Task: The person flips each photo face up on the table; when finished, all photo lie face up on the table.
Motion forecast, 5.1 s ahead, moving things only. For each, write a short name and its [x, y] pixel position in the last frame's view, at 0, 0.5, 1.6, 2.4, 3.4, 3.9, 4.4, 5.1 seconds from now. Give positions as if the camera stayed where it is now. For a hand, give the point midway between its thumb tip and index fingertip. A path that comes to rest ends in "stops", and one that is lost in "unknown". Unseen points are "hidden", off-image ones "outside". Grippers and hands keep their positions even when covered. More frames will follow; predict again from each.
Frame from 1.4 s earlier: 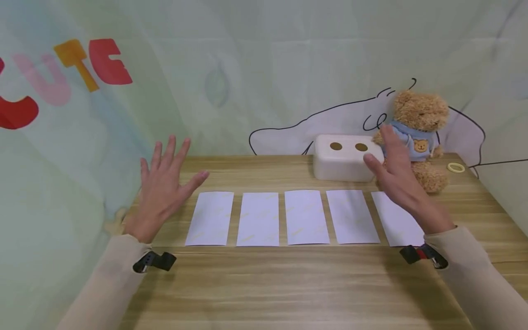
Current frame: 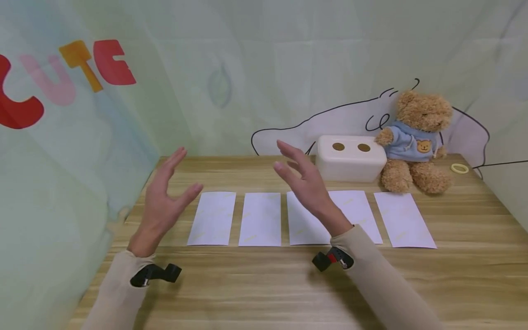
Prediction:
sunset photo with white back: [213, 218] [213, 218] [213, 218] [213, 218] [213, 218] [214, 217] [214, 213] [216, 206]
left hand: [185, 168] [187, 178] [195, 200] [202, 221] [204, 225] [203, 226] [202, 222] [199, 218]
right hand: [267, 154] [244, 166] [218, 191] [214, 205] [215, 217] [215, 216] [217, 209] [225, 204]

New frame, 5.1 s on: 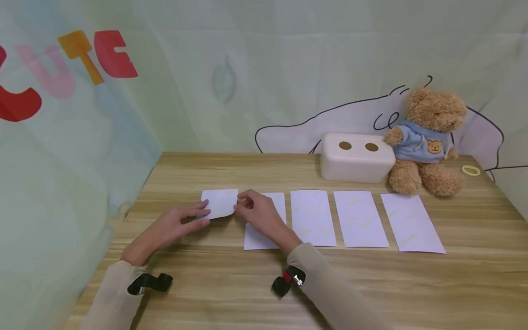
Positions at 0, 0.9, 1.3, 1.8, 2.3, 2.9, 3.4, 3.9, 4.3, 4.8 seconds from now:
left hand: [201, 216] [205, 218] [205, 211] [209, 205] [209, 204] [208, 203] [205, 197] [204, 198] [203, 197] [194, 194]
right hand: [227, 202] [221, 208] [220, 198] [216, 195] [214, 196] [211, 197] [209, 199] [208, 199] [209, 199] [222, 191]

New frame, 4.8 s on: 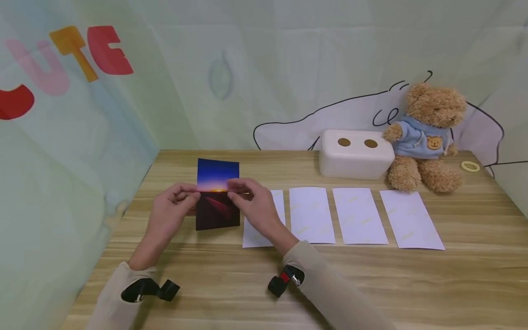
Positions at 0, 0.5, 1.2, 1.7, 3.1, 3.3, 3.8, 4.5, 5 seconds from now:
sunset photo with white back: [218, 193] [215, 192] [211, 206] [209, 209] [208, 212] stops
left hand: [192, 192] [187, 190] [186, 196] [186, 199] [185, 206] [185, 206] [199, 197] [244, 205] [256, 216]
right hand: [219, 189] [223, 188] [218, 202] [219, 208] [217, 209] [217, 209] [225, 198] [262, 194] [269, 198]

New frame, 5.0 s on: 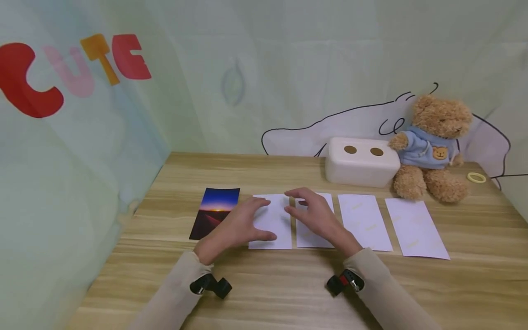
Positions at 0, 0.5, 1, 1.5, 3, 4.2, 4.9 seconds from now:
group photo with white back: [271, 221] [271, 221] [271, 221] [273, 219] [274, 206] stops
left hand: [263, 218] [259, 223] [261, 230] [261, 228] [262, 222] [260, 204] [258, 200]
right hand: [275, 201] [275, 205] [277, 208] [277, 209] [277, 202] [267, 197] [262, 201]

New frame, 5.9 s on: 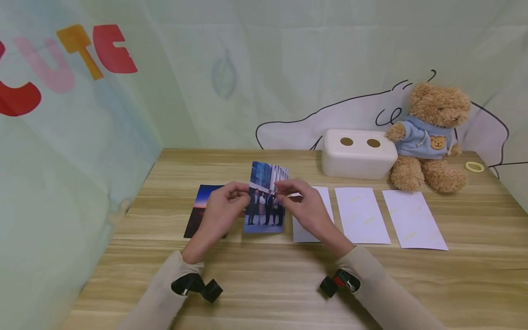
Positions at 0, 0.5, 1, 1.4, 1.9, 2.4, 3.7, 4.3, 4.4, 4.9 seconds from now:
group photo with white back: [266, 198] [263, 192] [264, 192] [263, 197] [264, 203] [263, 207] stops
left hand: [241, 193] [236, 189] [235, 188] [234, 190] [236, 198] [238, 203] [240, 209] stops
right hand: [267, 190] [273, 187] [272, 188] [272, 193] [271, 199] [270, 202] stops

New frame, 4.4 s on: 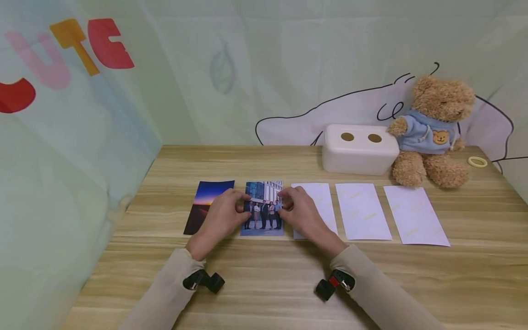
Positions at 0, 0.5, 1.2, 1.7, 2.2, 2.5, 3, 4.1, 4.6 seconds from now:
left hand: [241, 206] [242, 205] [269, 200] [291, 204] [300, 208] [302, 217] [303, 222] [302, 222] [302, 217]
right hand: [269, 203] [268, 202] [288, 187] [308, 185] [316, 187] [316, 189] [316, 190] [318, 188] [320, 191]

